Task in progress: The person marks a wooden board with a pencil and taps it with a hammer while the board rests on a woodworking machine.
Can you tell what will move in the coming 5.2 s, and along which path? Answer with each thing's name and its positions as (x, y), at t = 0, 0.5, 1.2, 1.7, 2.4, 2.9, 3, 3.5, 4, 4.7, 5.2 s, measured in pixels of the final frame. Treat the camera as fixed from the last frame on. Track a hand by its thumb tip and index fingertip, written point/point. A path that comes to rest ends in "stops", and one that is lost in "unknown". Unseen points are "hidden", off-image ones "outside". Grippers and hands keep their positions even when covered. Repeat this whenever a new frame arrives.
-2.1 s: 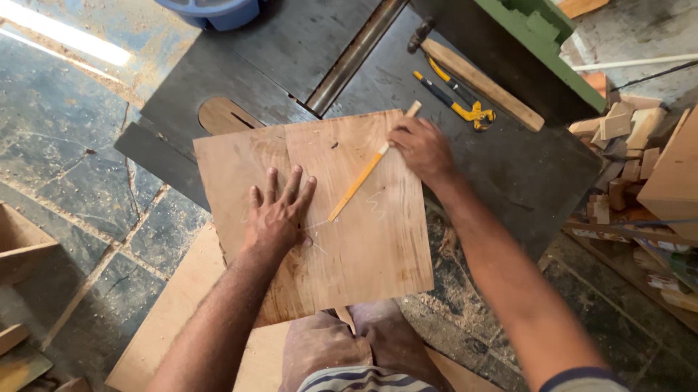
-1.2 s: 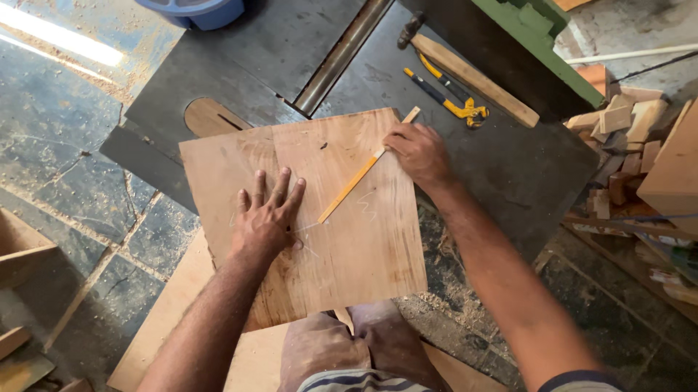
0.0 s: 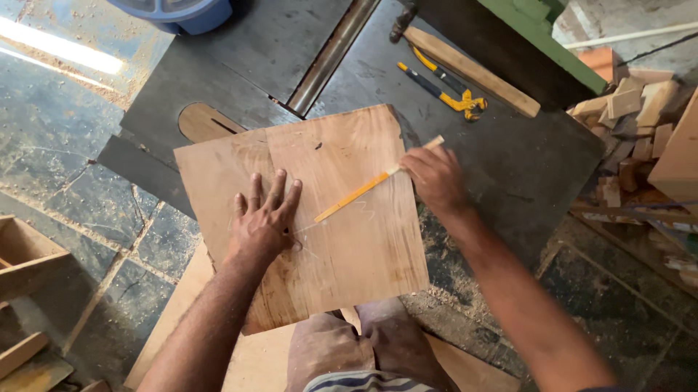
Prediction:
thin yellow wooden marking stick: (378, 180) (325, 150) (326, 161) (324, 176) stops
wide wooden board: (347, 207) (347, 207) (347, 207) (349, 219) (349, 219) (351, 217) (351, 217) (353, 224) (358, 229) stops
narrow rough-edged wooden board: (240, 229) (240, 229) (240, 229) (236, 235) (238, 238) (241, 235) (241, 236) (246, 247) (261, 248) (265, 240) (264, 241)
left hand: (293, 253)/(297, 182) (292, 250)/(298, 181) (288, 248)/(299, 187) (291, 251)/(299, 186) (293, 254)/(300, 185) (294, 252)/(294, 178) (294, 253)/(295, 178) (293, 191)/(286, 163) (296, 164)/(288, 141) (301, 160)/(291, 139) (301, 161)/(292, 139)
right hand: (401, 165)/(401, 161) (351, 125)/(347, 124) (365, 142)/(362, 131) (397, 256)/(419, 226) (393, 257)/(414, 224) (393, 255)/(414, 222) (393, 255)/(414, 223) (400, 257)/(422, 226) (407, 262)/(426, 231) stops

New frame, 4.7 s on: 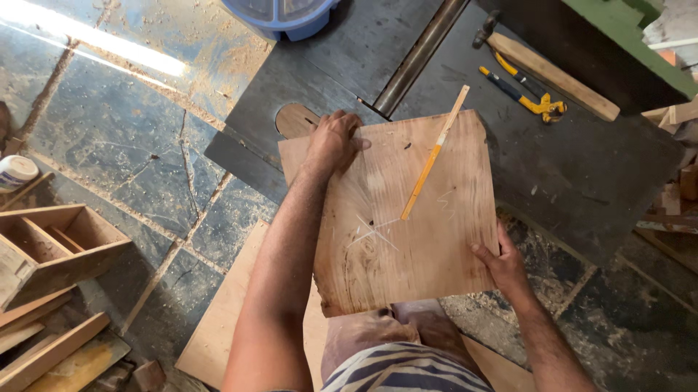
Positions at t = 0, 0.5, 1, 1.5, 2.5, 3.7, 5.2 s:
wide wooden board: (431, 208) (430, 210) (430, 209) (430, 208) (425, 217) (423, 219) (389, 219)
narrow rough-edged wooden board: (341, 223) (342, 224) (341, 223) (341, 222) (334, 230) (332, 240) (288, 232)
left hand: (370, 147)/(360, 127) (370, 148)/(361, 127) (371, 147)/(360, 126) (371, 146)/(362, 124) (308, 240)/(284, 227) (358, 146)/(346, 136) (361, 190)/(345, 157)
right hand: (473, 246)/(493, 218) (472, 246)/(493, 218) (472, 247)/(493, 218) (474, 248)/(490, 218) (463, 241)/(482, 206) (458, 237)/(475, 203) (430, 162)/(438, 131)

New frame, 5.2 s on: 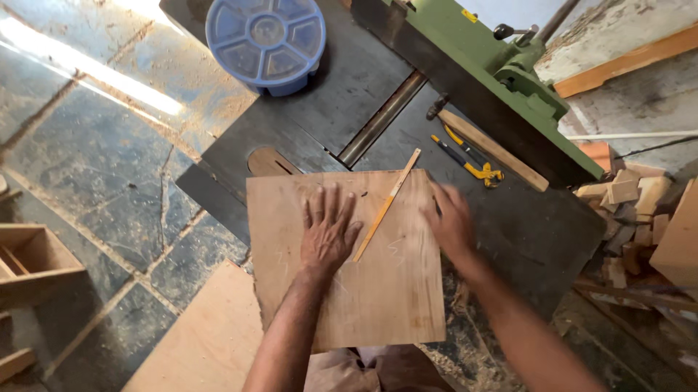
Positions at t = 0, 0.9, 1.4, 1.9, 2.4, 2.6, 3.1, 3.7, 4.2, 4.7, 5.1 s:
thin yellow wooden marking stick: (387, 205) (384, 203) (385, 202) (368, 189) (368, 192) (369, 194) (377, 199) (397, 212) (412, 233) (420, 253) (420, 253)
left hand: (359, 225)/(350, 194) (349, 221)/(350, 194) (348, 218)/(348, 192) (348, 216)/(348, 190) (349, 217)/(349, 191) (349, 218)/(349, 191) (348, 220)/(349, 192) (353, 216)/(355, 190) (358, 214)/(360, 189) stops
right hand: (422, 211)/(432, 186) (407, 185)/(396, 178) (406, 181)/(396, 175) (386, 167)/(371, 161) (385, 169)/(372, 164) (384, 169)/(371, 164) (396, 175)/(385, 169) (432, 198)/(424, 192) (449, 229)/(444, 223) (457, 257)/(453, 250) (457, 280)/(466, 268)

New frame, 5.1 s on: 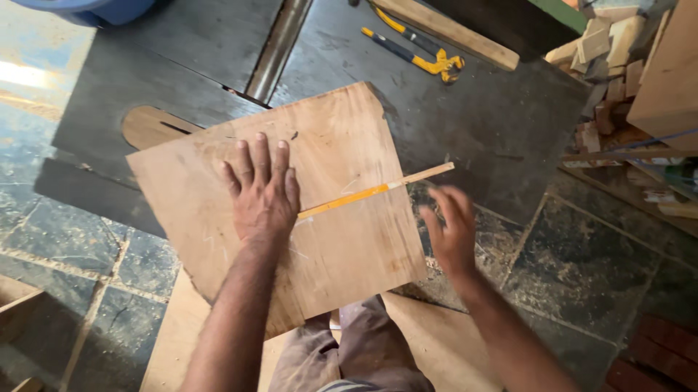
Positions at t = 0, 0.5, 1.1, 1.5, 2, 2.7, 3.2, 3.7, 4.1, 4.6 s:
thin yellow wooden marking stick: (376, 191) (376, 191) (372, 197) (376, 209) (376, 215) (373, 222) (368, 186) (372, 203) stops
left hand: (292, 174)/(280, 143) (292, 180)/(280, 150) (304, 187)/(303, 153) (322, 184)/(332, 155) (319, 178)/(330, 154) (318, 174)/(330, 150) (317, 175)/(330, 149) (318, 174)/(332, 146) (320, 174)/(336, 147) (323, 173)/(338, 146)
right hand: (423, 211)/(430, 195) (406, 246)/(408, 225) (417, 199)/(423, 179) (409, 208)/(412, 205) (410, 214)/(413, 213) (410, 219)/(410, 220) (412, 175)/(409, 173) (419, 187)/(415, 188) (421, 191)/(418, 191) (424, 193)/(420, 193)

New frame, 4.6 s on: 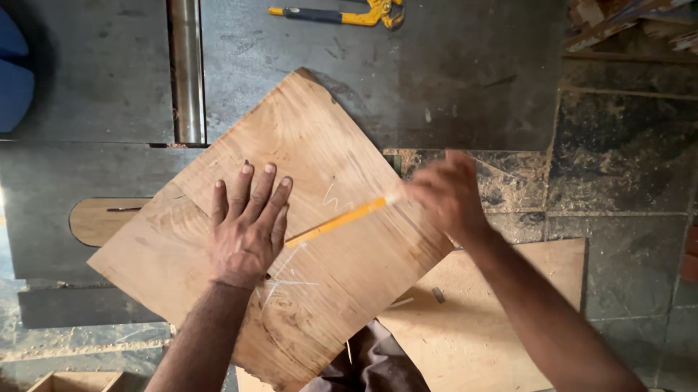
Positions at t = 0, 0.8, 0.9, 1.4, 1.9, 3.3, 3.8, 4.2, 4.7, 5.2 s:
thin yellow wooden marking stick: (368, 208) (366, 205) (371, 223) (375, 244) (370, 244) (361, 248) (334, 267) (343, 267) (332, 270) (333, 270)
left hand: (285, 212)/(289, 180) (282, 213)/(287, 181) (282, 212)/(287, 180) (284, 205)/(285, 176) (283, 196)/(283, 166) (281, 191)/(282, 163) (269, 204)/(271, 172) (269, 213)/(275, 183) stops
right hand: (409, 184)/(403, 187) (405, 183)/(400, 185) (411, 209)/(408, 209) (413, 243)/(414, 239) (406, 259)/(405, 255) (397, 274)/(396, 269) (362, 299)/(368, 290) (374, 297)/(370, 293) (356, 306)/(357, 302) (356, 308)/(356, 307)

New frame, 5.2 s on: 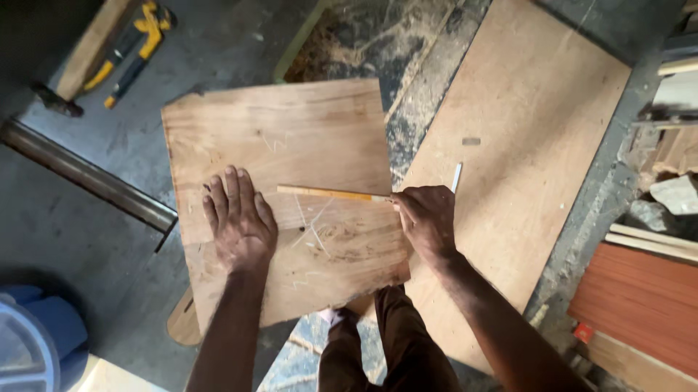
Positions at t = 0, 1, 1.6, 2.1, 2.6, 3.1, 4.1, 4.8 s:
thin yellow wooden marking stick: (360, 196) (348, 157) (346, 153) (382, 169) (363, 141) (253, 124) (314, 177) (217, 214)
wide wooden board: (279, 158) (279, 158) (279, 181) (313, 186) (296, 165) (293, 166) (319, 253) (295, 258)
narrow rough-edged wooden board: (296, 270) (296, 270) (288, 295) (308, 303) (285, 290) (296, 263) (206, 330) (206, 330)
left hand: (259, 196)/(242, 170) (247, 203)/(226, 176) (253, 228)/(232, 204) (257, 232)/(231, 220) (288, 226)/(258, 230) (349, 254)/(360, 304) (324, 264)/(310, 296) (272, 259)/(269, 271)
right hand: (396, 204)/(395, 203) (386, 148)/(375, 145) (382, 128)/(368, 101) (401, 138)/(394, 100) (415, 128)/(390, 121) (227, 77)/(179, 77) (333, 133)/(310, 135) (168, 183)/(162, 189)

